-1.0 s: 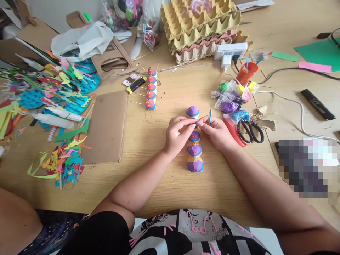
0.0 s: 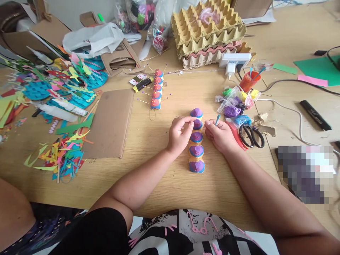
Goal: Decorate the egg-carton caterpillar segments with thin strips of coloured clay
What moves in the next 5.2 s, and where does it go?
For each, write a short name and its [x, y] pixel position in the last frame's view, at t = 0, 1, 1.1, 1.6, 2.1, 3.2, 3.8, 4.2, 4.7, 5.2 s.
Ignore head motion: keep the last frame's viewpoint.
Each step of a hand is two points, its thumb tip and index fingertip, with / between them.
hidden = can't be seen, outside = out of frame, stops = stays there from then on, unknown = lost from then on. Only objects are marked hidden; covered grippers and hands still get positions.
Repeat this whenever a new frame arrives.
thin blue clay tool: [217, 120] [211, 122] [210, 121] [219, 118] [224, 122] [222, 124] stops
thin red clay strip: [194, 121] [201, 126] stops
left hand: [194, 120]/[196, 119] [201, 126]/[200, 127] [200, 126]/[200, 126] [199, 125]/[200, 126] [199, 125]/[199, 125] [204, 129]/[201, 128] [199, 126]/[198, 127] [202, 128]/[200, 124] stops
right hand: [204, 120]/[205, 130] [201, 123]/[204, 133] [203, 121]/[205, 133] [208, 119]/[205, 120] [205, 122]/[206, 121] [203, 124]/[205, 126] [202, 125]/[201, 126] [203, 124]/[203, 128] stops

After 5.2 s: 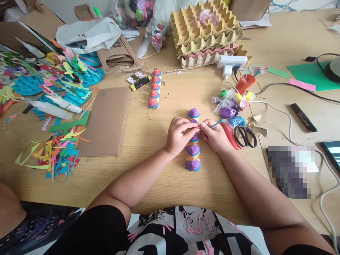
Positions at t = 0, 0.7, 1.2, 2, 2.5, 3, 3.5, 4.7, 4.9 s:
right hand: [200, 122]/[200, 130] [202, 122]/[201, 128] [201, 123]/[200, 129] [200, 125]/[199, 131] [200, 125]/[199, 130] [200, 124]/[200, 130] [199, 125]/[198, 130] [197, 125]/[199, 128] [202, 121]/[204, 125]

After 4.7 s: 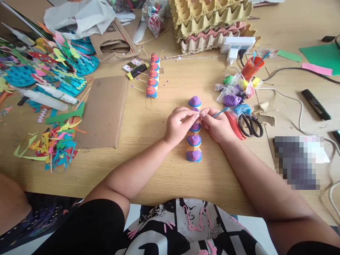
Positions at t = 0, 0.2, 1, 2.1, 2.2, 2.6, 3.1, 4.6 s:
thin red clay strip: [199, 114] [198, 112] [199, 115] [193, 108] [193, 108] [194, 110] [193, 109] [198, 112]
left hand: [198, 114]/[199, 114] [197, 112]/[198, 112] [198, 114]/[200, 113] [192, 109]/[192, 106] [192, 109]/[192, 106] [194, 111]/[195, 109] [193, 110]/[194, 107] [197, 111]/[198, 112]
right hand: [199, 112]/[200, 117] [204, 107]/[206, 112] [199, 114]/[199, 116] [202, 110]/[203, 115] [205, 106]/[205, 118] [205, 105]/[204, 119] [202, 109]/[205, 116] [201, 111]/[204, 114]

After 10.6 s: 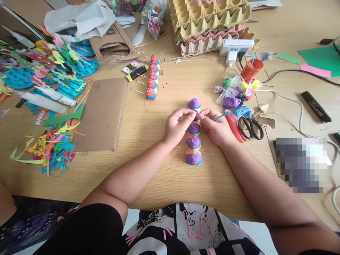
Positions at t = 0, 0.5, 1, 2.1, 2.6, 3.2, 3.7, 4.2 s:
thin blue clay tool: [220, 116] [219, 117] [215, 121] [211, 120] [212, 118] [211, 117] [213, 116] [216, 115]
left hand: [196, 113]/[195, 114] [198, 114]/[196, 117] [198, 115]/[197, 114] [189, 117]/[189, 114] [189, 117]/[188, 114] [188, 116]/[188, 114] [187, 116]/[186, 113] [189, 118]/[188, 113]
right hand: [198, 115]/[201, 118] [198, 114]/[201, 117] [193, 117]/[198, 119] [193, 118]/[196, 121] [194, 119]/[197, 120] [192, 117]/[197, 119] [191, 116]/[199, 118] [194, 113]/[201, 116]

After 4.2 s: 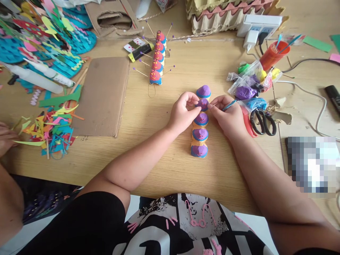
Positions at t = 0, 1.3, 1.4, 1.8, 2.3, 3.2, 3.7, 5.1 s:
thin blue clay tool: [228, 106] [223, 107] [223, 107] [223, 106] [224, 105] [243, 99] [246, 99] [244, 102]
left hand: [198, 108]/[197, 102] [194, 104]/[199, 92] [193, 105]/[199, 92] [193, 105]/[200, 93] [193, 105]/[199, 93] [196, 98]/[196, 91] stops
right hand: [205, 102]/[211, 106] [200, 107]/[207, 107] [200, 108]/[207, 107] [201, 108]/[208, 107] [200, 106]/[209, 107] [219, 97]/[224, 97] [225, 89]/[225, 96] [228, 85]/[220, 100]

